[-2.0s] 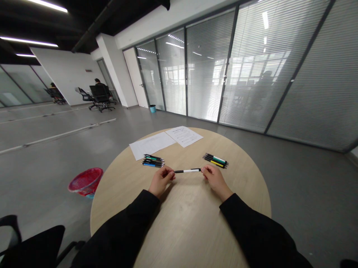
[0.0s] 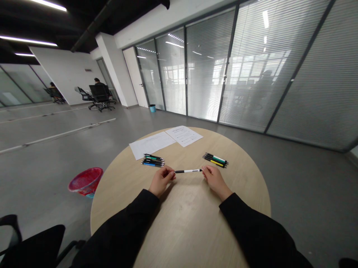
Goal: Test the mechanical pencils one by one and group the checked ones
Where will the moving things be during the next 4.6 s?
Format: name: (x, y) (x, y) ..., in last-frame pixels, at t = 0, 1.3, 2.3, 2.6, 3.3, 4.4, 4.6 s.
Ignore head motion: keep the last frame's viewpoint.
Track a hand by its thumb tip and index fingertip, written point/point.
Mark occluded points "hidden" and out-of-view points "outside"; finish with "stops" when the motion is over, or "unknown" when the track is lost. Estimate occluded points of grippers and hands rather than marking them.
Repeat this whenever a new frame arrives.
left hand: (175, 173)/(173, 174) (176, 173)/(174, 174) (176, 172)/(173, 174) (177, 173)/(174, 174) (178, 176)/(177, 178) (177, 174)/(173, 184) (177, 174)/(173, 183)
right hand: (202, 167)/(204, 175) (202, 167)/(204, 176) (198, 173)/(198, 170) (198, 174)/(197, 173) (200, 171)/(201, 178) stops

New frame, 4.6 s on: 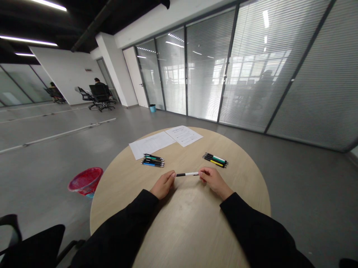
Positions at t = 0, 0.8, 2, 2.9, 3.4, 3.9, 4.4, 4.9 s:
left hand: (177, 174)/(173, 183) (179, 176)/(174, 185) (175, 173)/(174, 171) (174, 172)/(175, 171) (176, 174)/(176, 176) (175, 171)/(173, 183) (176, 173)/(174, 179) (177, 174)/(176, 175)

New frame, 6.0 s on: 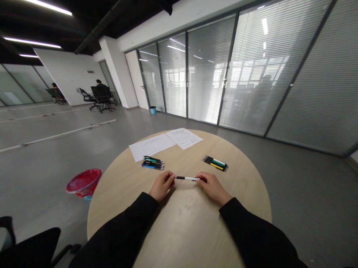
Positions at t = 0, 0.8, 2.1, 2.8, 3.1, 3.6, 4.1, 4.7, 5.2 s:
white mechanical pencil with black grip: (189, 178) (189, 176) (191, 175) (192, 174) (193, 174) (192, 173) (192, 174) (197, 174) (199, 170)
thin dark inner refill tube: hidden hidden hidden hidden hidden hidden hidden (180, 174) (184, 183)
left hand: (176, 175)/(174, 182) (175, 175)/(173, 174) (176, 177)/(175, 179) (173, 175)/(173, 177) (171, 174)/(171, 176) (171, 175)/(173, 175) (173, 174)/(173, 174) (172, 175)/(172, 177) (176, 181)/(177, 183)
right hand: (198, 181)/(196, 182) (199, 179)/(197, 180) (201, 176)/(198, 176) (202, 175)/(199, 176) (202, 175)/(200, 175) (202, 174)/(200, 175) (202, 176)/(199, 176) (207, 175)/(203, 175) (208, 172)/(206, 174)

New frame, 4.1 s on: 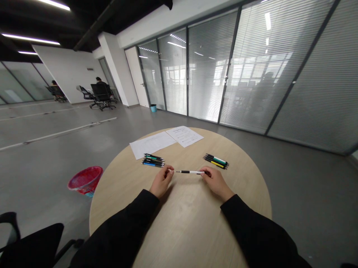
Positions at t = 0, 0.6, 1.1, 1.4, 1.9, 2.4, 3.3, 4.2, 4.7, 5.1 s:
white mechanical pencil with black grip: (192, 172) (197, 172) (200, 168) (194, 173) (192, 174) (189, 173) stops
thin dark inner refill tube: hidden (181, 172) (185, 180) (187, 183) stops
left hand: (173, 172)/(174, 172) (172, 172)/(172, 174) (177, 179)/(178, 181) (179, 182)/(180, 185) (177, 182)/(179, 179) (175, 181)/(178, 175) (186, 184)/(186, 176) (178, 178)/(178, 178) stops
right hand: (202, 174)/(199, 174) (207, 173)/(204, 173) (208, 170)/(206, 171) (201, 174)/(199, 175) (199, 176)/(199, 178) (198, 175)/(196, 174) (188, 180)/(187, 183) (191, 178)/(190, 181) (190, 178)/(190, 179) (187, 179)/(188, 181)

